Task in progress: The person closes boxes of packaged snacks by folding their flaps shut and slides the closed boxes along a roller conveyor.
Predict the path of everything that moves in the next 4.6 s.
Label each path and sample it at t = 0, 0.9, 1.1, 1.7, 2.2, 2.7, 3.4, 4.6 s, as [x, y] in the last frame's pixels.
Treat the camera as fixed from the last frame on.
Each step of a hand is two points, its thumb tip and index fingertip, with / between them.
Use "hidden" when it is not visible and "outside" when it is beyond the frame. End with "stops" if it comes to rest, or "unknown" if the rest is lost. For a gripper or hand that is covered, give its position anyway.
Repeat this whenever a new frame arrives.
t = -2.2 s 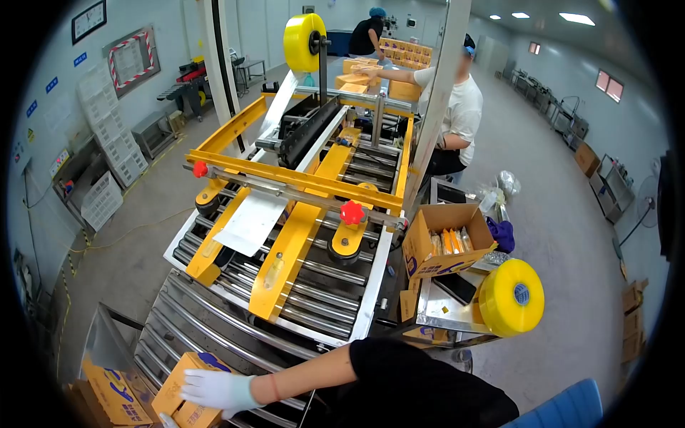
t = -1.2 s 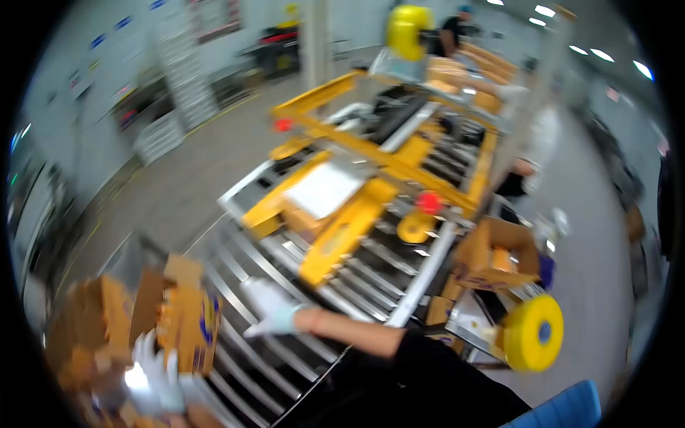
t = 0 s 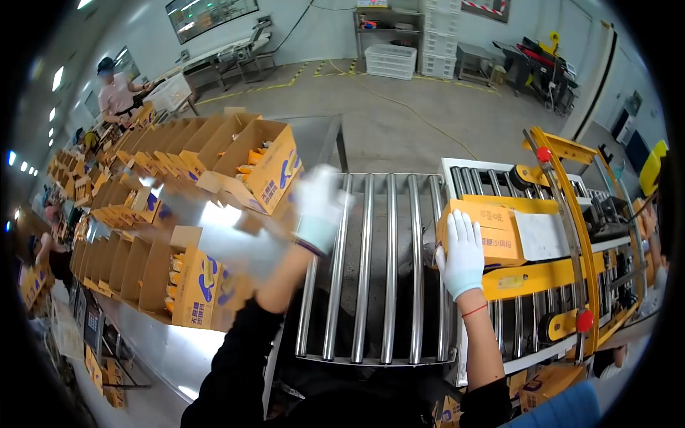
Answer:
yellow cardboard snack box: [484, 231] [547, 258] hidden hidden hidden hidden hidden hidden
yellow cardboard snack box: [255, 166] [349, 266] [350, 263] [475, 240] [471, 271] [471, 271] hidden hidden
yellow cardboard snack box: [184, 282] [184, 282] [184, 282] [184, 282] [185, 286] [296, 279] [462, 232] hidden
yellow cardboard snack box: [219, 150] [219, 150] [219, 150] [219, 150] [219, 150] [219, 150] [219, 150] [343, 248]
left hand: [342, 197]/[337, 174] [294, 253]/[293, 238] [312, 253]/[304, 232] [410, 260]/[412, 251] [194, 305]/[187, 298] [288, 291]/[279, 279] [432, 253]/[422, 234] [325, 228]/[315, 215]
right hand: [437, 248]/[450, 215] [342, 293]/[347, 279] [349, 271]/[361, 220] [411, 248]/[417, 214] [427, 268]/[423, 250] [340, 316]/[334, 295] [429, 249]/[434, 210] [371, 272]/[382, 223]

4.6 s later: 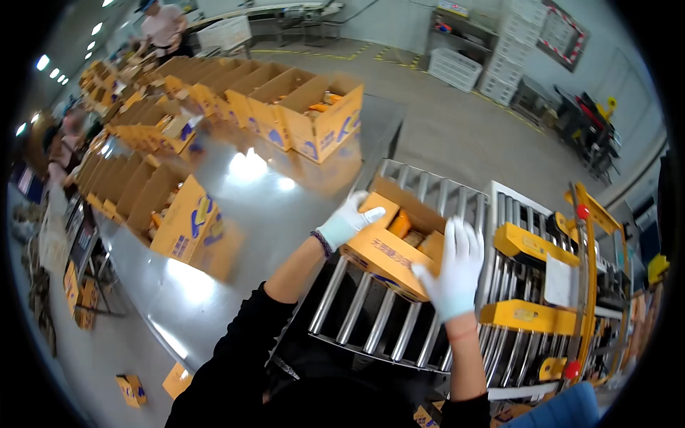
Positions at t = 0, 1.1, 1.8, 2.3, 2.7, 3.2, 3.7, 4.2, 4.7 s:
yellow cardboard snack box: [177, 217] [335, 247] [375, 274] [514, 278] [538, 290] hidden hidden hidden hidden
yellow cardboard snack box: [139, 193] [139, 193] [139, 193] [139, 193] [260, 256] [306, 257] [506, 262] [576, 286] [576, 286]
yellow cardboard snack box: [323, 116] [323, 116] [323, 116] [323, 116] [323, 116] [323, 116] [323, 116] [421, 179] [432, 235]
left hand: [380, 211]/[370, 195] [330, 249]/[325, 240] [393, 219]/[389, 205] [276, 217]/[260, 201] [241, 228]/[233, 215] [279, 227]/[267, 213] [474, 258]/[459, 231] [459, 205]/[453, 194] [438, 209]/[424, 199]
right hand: [419, 269]/[448, 226] [412, 268]/[436, 233] [419, 312]/[433, 265] [492, 267]/[491, 251] [349, 321]/[348, 287] [327, 260]/[342, 212] [465, 293]/[503, 251] [472, 298]/[485, 270] [459, 253]/[468, 232]

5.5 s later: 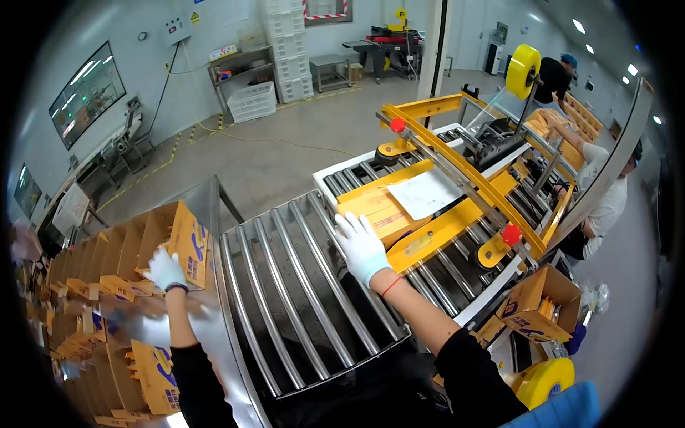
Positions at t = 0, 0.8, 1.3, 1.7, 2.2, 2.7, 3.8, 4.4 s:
yellow cardboard snack box: [382, 214] [446, 207] hidden hidden hidden hidden hidden hidden
yellow cardboard snack box: [177, 248] [271, 300] [336, 250] [359, 229] [376, 231] hidden hidden hidden
yellow cardboard snack box: [153, 377] [153, 377] [153, 377] [153, 377] [199, 344] [214, 323] [389, 215] hidden
yellow cardboard snack box: [137, 255] [137, 255] [137, 255] [137, 255] [137, 255] [137, 255] [174, 267] [226, 305]
left hand: [172, 253]/[160, 249] [237, 282]/[228, 271] [275, 252]/[273, 246] [215, 332]/[190, 317] [167, 338]/[159, 327] [196, 313]/[183, 310] [182, 297]/[180, 302] [245, 298]/[231, 287]
right hand: [344, 248]/[337, 228] [282, 308]/[267, 276] [319, 278]/[314, 240] [356, 243]/[348, 232] [277, 368]/[251, 330] [234, 307]/[214, 275] [298, 296]/[292, 267] [270, 285]/[251, 249]

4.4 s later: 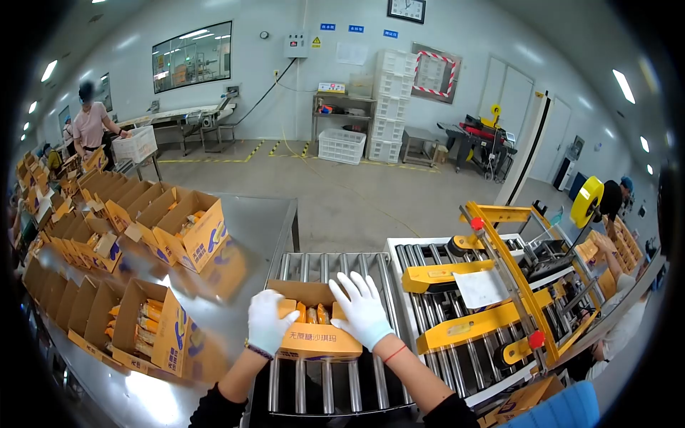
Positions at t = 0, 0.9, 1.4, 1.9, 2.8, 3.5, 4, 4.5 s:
yellow cardboard snack box: [310, 319] [433, 302] [442, 309] hidden hidden hidden hidden hidden
yellow cardboard snack box: [153, 330] [143, 331] [244, 345] [261, 346] [438, 305] hidden hidden hidden
yellow cardboard snack box: [193, 230] [193, 230] [193, 230] [193, 230] [275, 302] [328, 313] [448, 301] [477, 300]
yellow cardboard snack box: [104, 318] [104, 318] [104, 318] [104, 318] [104, 318] [104, 318] [186, 339] [253, 345]
left hand: [299, 317]/[290, 303] [156, 343]/[146, 339] [236, 358]/[238, 358] [244, 328]/[235, 317] [260, 327]/[259, 322] [293, 297]/[296, 288] [294, 332]/[285, 313] [258, 381]/[248, 373]
right hand: [334, 316]/[336, 281] [400, 317]/[396, 306] [290, 385]/[278, 366] [305, 385]/[294, 349] [337, 339]/[349, 298] [340, 349]/[342, 316] [390, 305]/[397, 284] [320, 376]/[331, 328]

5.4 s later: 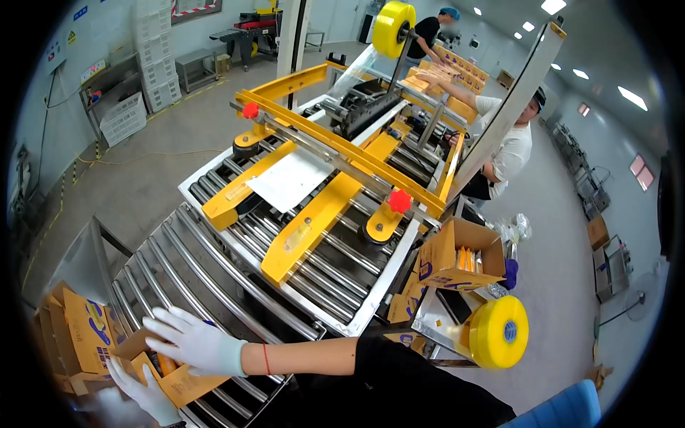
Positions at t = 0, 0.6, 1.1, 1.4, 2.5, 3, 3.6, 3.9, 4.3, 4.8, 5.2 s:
yellow cardboard snack box: [177, 364] [187, 365] [188, 356] [189, 359] [188, 353] [188, 353] [184, 353] [194, 357] [190, 378] [180, 394] [179, 400]
left hand: [135, 366]/[119, 357] [151, 368]/[139, 353] [152, 366]/[140, 351] [152, 366]/[139, 352] [149, 366]/[138, 352] [147, 367]/[138, 352] [138, 362]/[131, 347] [149, 364]/[140, 352] [155, 366]/[142, 353] [157, 368]/[148, 360] [155, 372]/[147, 367]
right hand: [186, 368]/[156, 341] [193, 361]/[175, 349] [290, 420]/[279, 412] [296, 415]/[281, 414] [498, 206]/[504, 200] [511, 217]/[516, 211] [497, 247]/[493, 239] [334, 385]/[327, 386] [275, 397]/[275, 395] [282, 399]/[276, 395] [282, 395]/[276, 397]

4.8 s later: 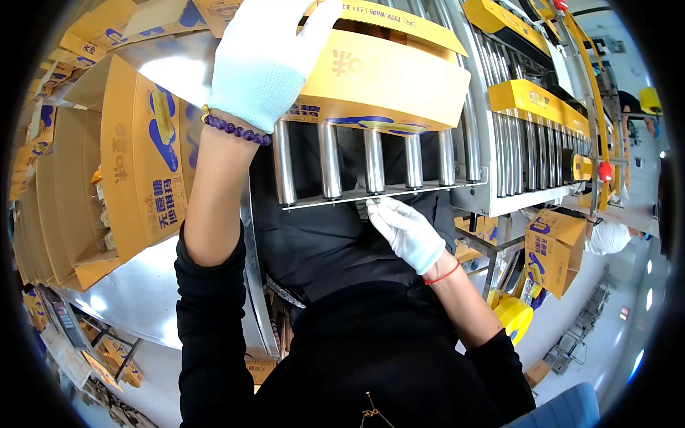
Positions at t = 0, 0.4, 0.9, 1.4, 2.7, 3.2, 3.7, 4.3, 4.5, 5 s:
yellow cardboard snack box: [375, 70] [375, 70] [384, 69] [449, 12] [529, 35] [576, 59] hidden hidden hidden hidden
yellow cardboard snack box: outside outside outside outside outside [502, 4] [494, 10] [612, 82] stops
left hand: [314, 26]/outside [314, 22]/[320, 2] [313, 25]/outside [307, 29]/[274, 5] outside outside outside outside outside outside
right hand: [384, 208]/[378, 199] [384, 204]/[373, 201] [385, 206]/[358, 215] [425, 98]/[414, 47] [519, 67]/[511, 24] [485, 69]/[482, 46] [468, 59]/[492, 5] [467, 84]/[459, 63] [446, 104]/[437, 69] [439, 9]/outside

